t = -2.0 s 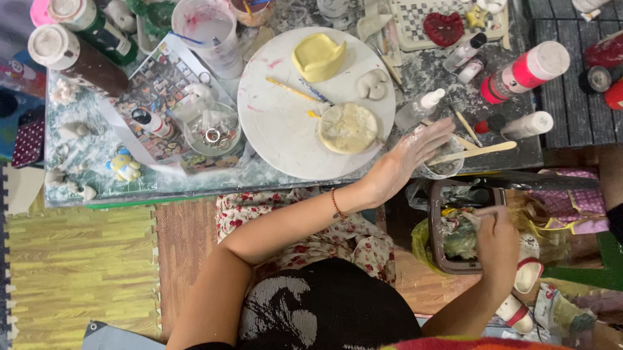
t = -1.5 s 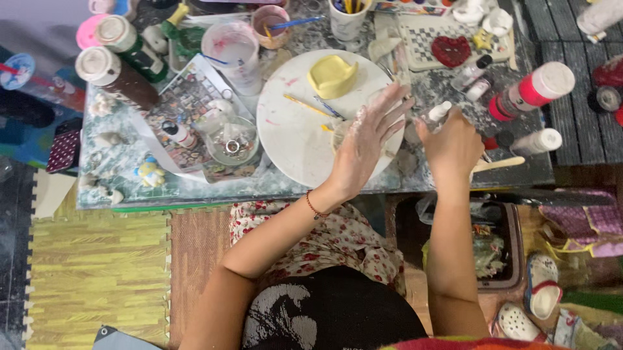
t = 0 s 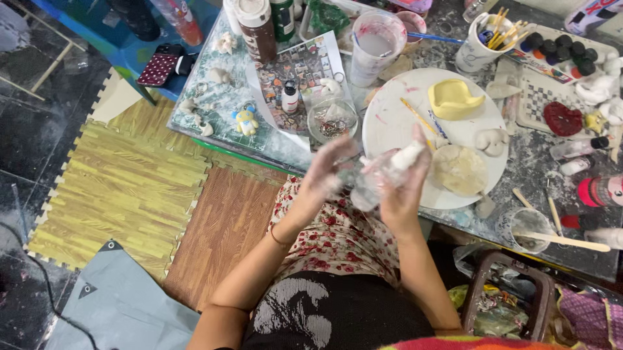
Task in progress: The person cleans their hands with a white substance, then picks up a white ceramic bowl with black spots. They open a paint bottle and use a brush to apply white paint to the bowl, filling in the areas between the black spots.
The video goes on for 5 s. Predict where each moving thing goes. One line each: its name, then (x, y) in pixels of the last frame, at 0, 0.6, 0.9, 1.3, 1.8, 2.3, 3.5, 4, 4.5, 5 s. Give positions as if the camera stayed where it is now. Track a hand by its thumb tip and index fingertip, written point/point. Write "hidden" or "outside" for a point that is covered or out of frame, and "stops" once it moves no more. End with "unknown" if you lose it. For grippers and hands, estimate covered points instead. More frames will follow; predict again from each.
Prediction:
clear spray bottle with white nozzle: (385, 177) (364, 212) (370, 196) (352, 208) (346, 214) (344, 221) (371, 201) (363, 203) (384, 189) (380, 185)
left hand: (333, 175)/(343, 136) (273, 107)/(324, 79) (259, 112)/(313, 76) (262, 108)/(318, 72) (278, 107)/(337, 75) (269, 105)/(327, 72) (281, 129)/(341, 99) (262, 122)/(321, 87) (277, 132)/(335, 104) (293, 145)/(349, 113)
right hand: (372, 172)/(415, 125) (364, 203)/(387, 155) (383, 184)/(382, 142) (342, 209)/(379, 155) (334, 211)/(342, 196) (332, 219)/(344, 202) (359, 198)/(384, 182) (355, 202)/(374, 182) (370, 179)/(401, 166) (369, 178)/(396, 163)

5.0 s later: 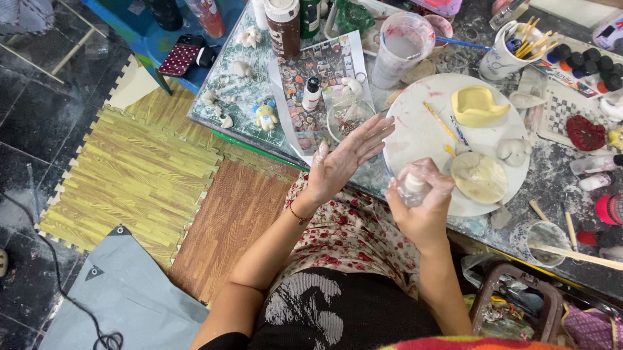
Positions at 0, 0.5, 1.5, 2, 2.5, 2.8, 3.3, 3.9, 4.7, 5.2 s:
clear spray bottle with white nozzle: (413, 188) (454, 151) (467, 152) stops
crumpled white tissue: hidden hidden (408, 196) (432, 187) (422, 159) (415, 152) (368, 170) (382, 174) (399, 177) (360, 197)
left hand: (323, 142)/(378, 115) (313, 120)/(378, 102) (334, 140)/(405, 126) (358, 163)/(418, 145) (360, 179)/(406, 153) (354, 176)/(404, 155) (328, 156)/(408, 138) (330, 147)/(421, 139) (323, 137)/(409, 121) (326, 140)/(410, 125)
right hand: (392, 181)/(423, 168) (426, 145)/(481, 131) (418, 200)/(454, 185) (439, 185)/(469, 195) (420, 165)/(433, 155) (416, 169)/(424, 154) (364, 187)/(367, 177) (384, 181)/(386, 169) (396, 185)/(411, 183) (357, 201)/(363, 185)

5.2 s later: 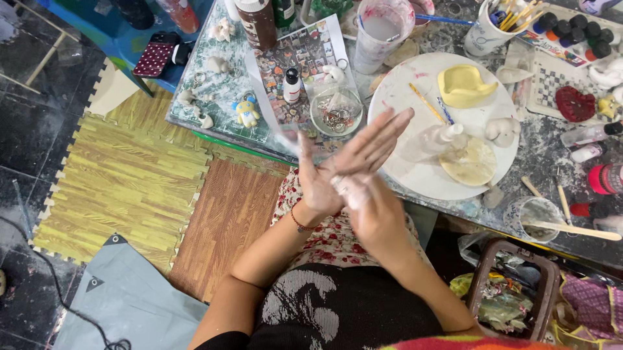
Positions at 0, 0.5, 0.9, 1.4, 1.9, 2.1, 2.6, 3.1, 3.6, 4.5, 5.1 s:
crumpled white tissue: (347, 188) (406, 145) (424, 148) (417, 133) (397, 139) (384, 146) (335, 197) (387, 162) (332, 209) (366, 178) (373, 169)
left hand: (302, 133)/(391, 109) (305, 128)/(391, 111) (321, 141)/(407, 125) (319, 166)/(391, 120) (314, 166)/(372, 106) (309, 160)/(366, 104) (289, 139)/(361, 94) (285, 147)/(357, 93) (275, 132)/(351, 82) (259, 153)/(338, 80) (282, 133)/(366, 92)
right hand: (344, 192)/(348, 176) (406, 157)/(416, 148) (413, 142)/(439, 135) (416, 138)/(428, 123) (394, 149)/(399, 134) (384, 158)/(387, 141) (333, 210)/(334, 194) (374, 162)/(381, 156) (333, 234)/(334, 221) (357, 173)/(361, 163) (358, 184)/(365, 180)

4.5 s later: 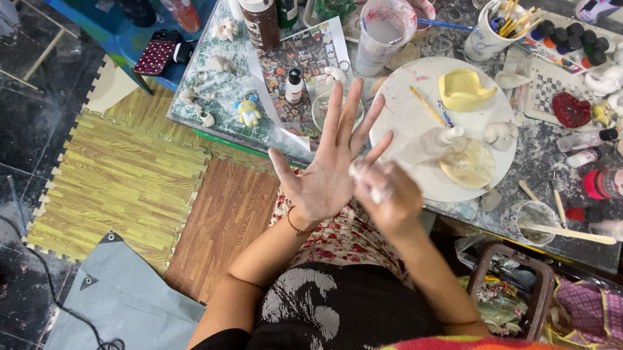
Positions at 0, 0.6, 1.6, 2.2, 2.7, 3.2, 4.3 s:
crumpled white tissue: (366, 179) (373, 171) (339, 190) (333, 165) (367, 183) (365, 188) (397, 164)
left hand: (261, 154)/(339, 82) (284, 135)/(366, 94) (293, 155)/(365, 97) (322, 156)/(363, 107) (316, 143)/(374, 98) (298, 125)/(379, 89) (304, 178)/(351, 110)
right hand: (357, 174)/(361, 165) (358, 185)/(365, 181) (333, 196)/(339, 190) (334, 175)/(341, 168) (356, 180)/(362, 175) (356, 199)/(363, 187) (413, 157)/(413, 145)

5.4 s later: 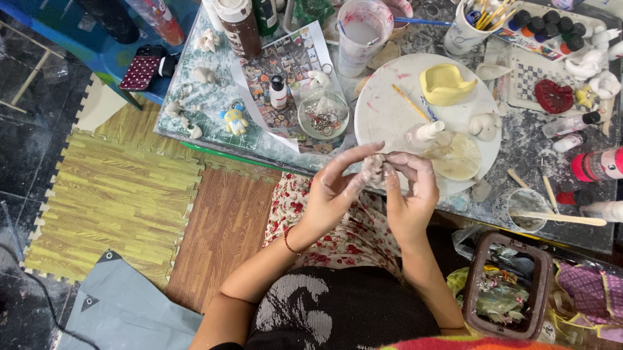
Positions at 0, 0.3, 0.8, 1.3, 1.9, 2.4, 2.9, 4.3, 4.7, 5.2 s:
clear spray bottle with white nozzle: (417, 137) (417, 137) (431, 143) (411, 148) (405, 199) (404, 198) (400, 192) (397, 158) (399, 150) (395, 153)
crumpled white tissue: (374, 170) (343, 175) (409, 147) (383, 159) (400, 208) (398, 209) (398, 201) (401, 167) (406, 160) (402, 162)
left hand: (364, 180)/(369, 157) (339, 160)/(349, 170) (427, 161)/(416, 136) (417, 170)/(398, 118) (421, 228)/(430, 198) (417, 215)/(435, 189) (418, 202)/(430, 178) (418, 164)/(440, 139) (420, 156)/(445, 127) (419, 155)/(439, 130)
right hand: (388, 171)/(399, 161) (458, 179)/(477, 139) (576, 197)/(551, 118) (564, 198)/(538, 129) (553, 196)/(530, 131) (568, 194)/(529, 128) (556, 202)/(531, 126) (550, 192)/(491, 122) (541, 189)/(483, 123) unknown

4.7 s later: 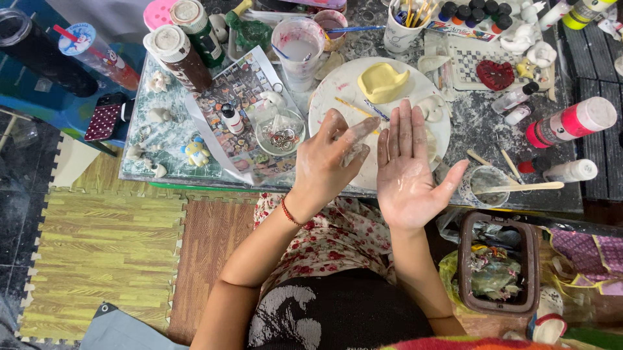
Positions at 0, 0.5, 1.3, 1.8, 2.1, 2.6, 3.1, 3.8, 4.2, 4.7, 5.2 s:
clear spray bottle with white nozzle: (348, 148) (344, 151) (349, 105) (347, 115) stops
crumpled white tissue: (349, 157) (345, 159) (345, 123) (341, 150) (381, 148) (405, 176) (403, 128) (468, 156) (552, 250) (540, 279) hidden
left hand: (364, 150)/(374, 120) (362, 149)/(368, 123) (360, 119)/(348, 85) (344, 147)/(335, 143) (369, 159)/(375, 141) (389, 190)/(400, 176) (384, 147)/(390, 130) (422, 172)/(447, 156) (517, 255)/(541, 242) (539, 275)/(552, 270) (523, 290)/(532, 274)

